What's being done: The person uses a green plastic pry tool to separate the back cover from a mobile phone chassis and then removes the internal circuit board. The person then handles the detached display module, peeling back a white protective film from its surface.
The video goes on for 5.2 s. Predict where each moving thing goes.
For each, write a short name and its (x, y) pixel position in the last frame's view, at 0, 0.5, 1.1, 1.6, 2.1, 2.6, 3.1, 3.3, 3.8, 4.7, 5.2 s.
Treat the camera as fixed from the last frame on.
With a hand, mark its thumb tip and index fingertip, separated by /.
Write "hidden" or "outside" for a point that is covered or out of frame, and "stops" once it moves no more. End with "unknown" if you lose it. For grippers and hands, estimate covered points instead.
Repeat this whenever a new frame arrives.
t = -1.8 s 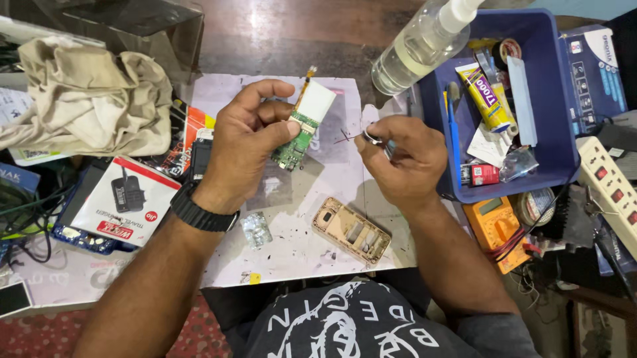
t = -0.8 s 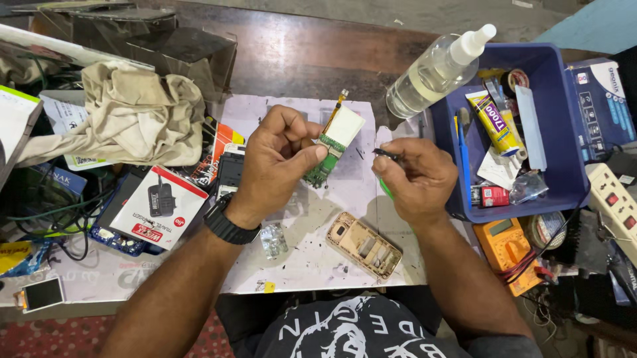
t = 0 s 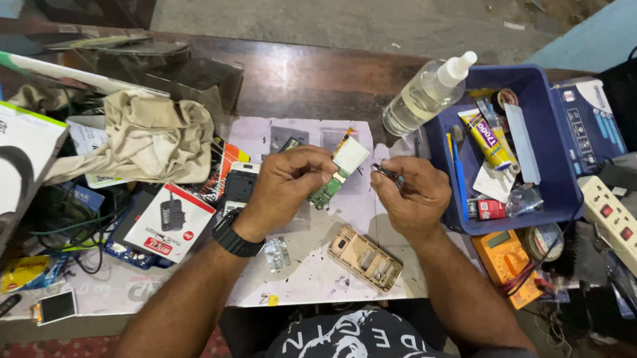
green circuit board with attached display: (338, 173) (339, 181) (332, 177) (333, 175) (334, 175) (337, 175) (335, 173) (336, 177) (337, 189) (340, 182) (346, 186)
small round black speaker with wires: (388, 174) (384, 170) (388, 157) (388, 161) (383, 171) (377, 182) (373, 190) (374, 191) (380, 183) (382, 162) (393, 175)
left hand: (323, 178)/(332, 172) (332, 187)/(335, 178) (327, 181)/(331, 174) (334, 181)/(333, 174) (334, 180)/(334, 173) (336, 187)/(334, 176) (334, 185)/(335, 174) (332, 185)/(334, 177) (335, 199)/(333, 193) (333, 193)/(339, 174) (335, 198)/(347, 171)
right hand: (377, 175)/(388, 167) (376, 174)/(387, 166) (378, 161)/(384, 146) (370, 161)/(371, 146) (369, 165)/(368, 156) (356, 175)/(361, 166) (357, 175)/(361, 169) (357, 177)/(360, 168) (358, 174)/(363, 167) (382, 168)/(380, 151) (376, 176)/(386, 168)

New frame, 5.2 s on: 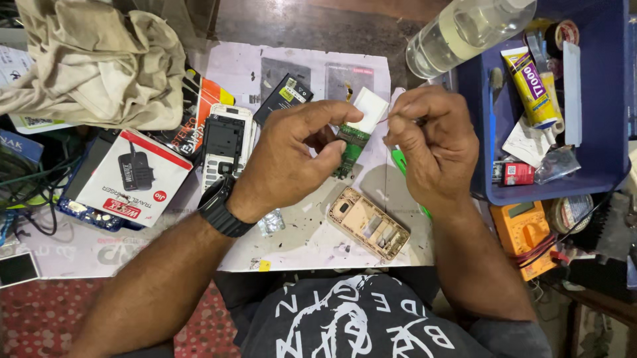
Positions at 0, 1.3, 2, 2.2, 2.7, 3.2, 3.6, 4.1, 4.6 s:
green circuit board with attached display: (355, 132) (354, 150) (357, 152) (355, 153) (358, 150) (359, 150) (359, 151) (341, 137) (319, 103)
small round black speaker with wires: (418, 121) hidden hidden hidden (385, 117) (387, 107) (385, 111) (410, 109) (337, 167)
left hand: (339, 147)/(358, 113) (343, 145)/(354, 134) (350, 148)/(357, 136) (350, 149)/(354, 139) (350, 146)/(352, 136) (353, 149)/(348, 136) (353, 147)/(347, 135) (337, 124)/(332, 117) (310, 90)/(314, 80)
right hand: (395, 122)/(410, 112) (386, 136)/(380, 127) (380, 139)/(376, 130) (379, 138)/(375, 131) (385, 124)/(383, 110) (395, 108)/(385, 106) (395, 110)/(386, 109) (418, 106)/(412, 97) (341, 164)/(340, 152)

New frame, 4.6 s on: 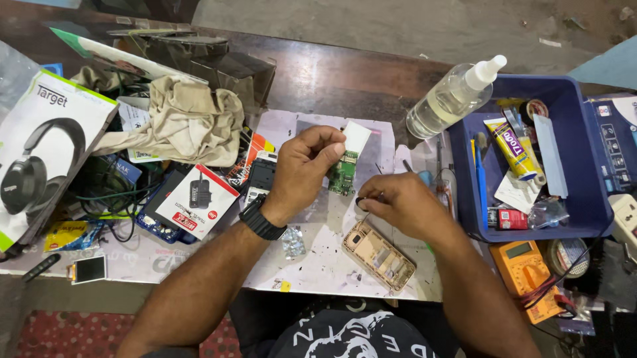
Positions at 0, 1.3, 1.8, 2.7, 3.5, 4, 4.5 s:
green circuit board with attached display: (348, 157) (371, 165) (374, 162) (371, 163) (370, 159) (368, 160) (366, 154)
left hand: (342, 148)/(345, 142) (367, 180)/(357, 138) (369, 181)/(354, 151) (357, 172)/(360, 147) (362, 171)/(360, 147) (367, 180)/(356, 144) (363, 174)/(359, 140)
right hand: (364, 206)/(363, 197) (389, 165)/(388, 164) (390, 163)/(389, 160) (386, 161)/(384, 157) (383, 152)/(379, 151) (382, 153)/(378, 151) (385, 148)/(378, 148)

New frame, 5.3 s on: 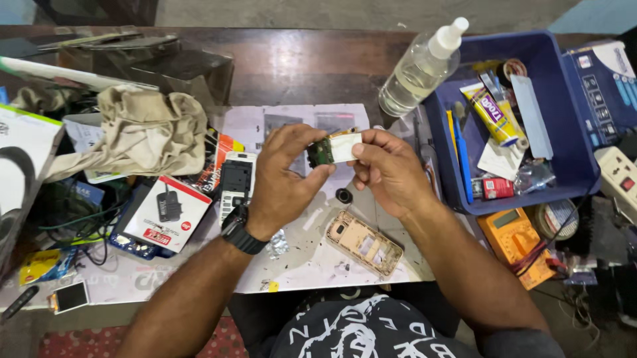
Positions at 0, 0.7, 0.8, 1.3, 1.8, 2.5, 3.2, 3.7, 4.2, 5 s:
green circuit board with attached display: (333, 150) (331, 155) (330, 155) (330, 160) (329, 160) (328, 158) (324, 163) (326, 162) (327, 159) (334, 177)
left hand: (329, 169)/(325, 134) (329, 175)/(325, 137) (328, 176)/(326, 138) (329, 177)/(328, 138) (328, 177)/(329, 141) (325, 175)/(326, 142) (323, 178)/(325, 143) (325, 182)/(327, 145) (327, 178)/(329, 142) (318, 182)/(339, 156)
right hand: (358, 146)/(355, 144) (359, 151)/(354, 144) (358, 153)/(355, 145) (352, 157)/(347, 145) (353, 157)/(347, 146) (355, 160)/(349, 146) (355, 164)/(351, 147) (357, 163)/(353, 142) (351, 169)/(348, 145) (354, 170)/(355, 158)

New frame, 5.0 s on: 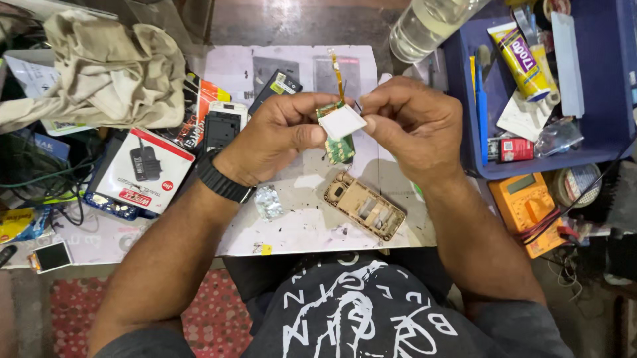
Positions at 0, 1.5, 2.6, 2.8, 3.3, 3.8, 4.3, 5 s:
green circuit board with attached display: (339, 130) (309, 92) (308, 98) (310, 99) (311, 102) (314, 102) (315, 99) (351, 134)
left hand: (321, 136)/(346, 105) (297, 120)/(322, 82) (297, 123)/(317, 84) (297, 123)/(318, 84) (306, 126)/(321, 82) unknown
right hand: (364, 123)/(367, 108) (358, 140)/(344, 131) (347, 152)/(344, 135) (355, 143)/(347, 127) (360, 128)/(354, 126) (365, 125)/(356, 124) (365, 123)/(362, 121) (370, 135)/(377, 124)

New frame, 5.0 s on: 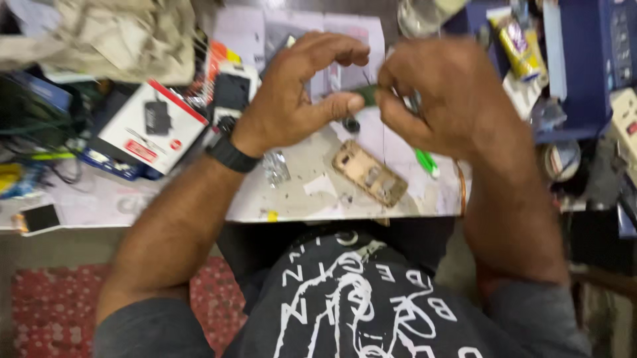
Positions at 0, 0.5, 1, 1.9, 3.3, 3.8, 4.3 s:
green circuit board with attached display: (366, 95) (296, 57) hidden hidden hidden hidden (285, 51)
small round black speaker with wires: (350, 124) (350, 124) (361, 124) (303, 101) (220, 87) (220, 87) hidden
gold phone chassis: (369, 173) (369, 173) (369, 173) (369, 173) (369, 173) (366, 171) (354, 133)
black phone battery with yellow sticker: (284, 50) (284, 50) (284, 50) (284, 50) (270, 113) (245, 111) hidden
left hand: (359, 103)/(355, 55) (336, 55)/(335, 64) (276, 8)/(279, 30) unknown
right hand: (383, 99)/(391, 88) (374, 103)/(385, 92) (355, 129)/(363, 119) (319, 98)/(316, 88) (296, 112)/(276, 101) (366, 185)/(375, 144) (351, 154)/(369, 117)

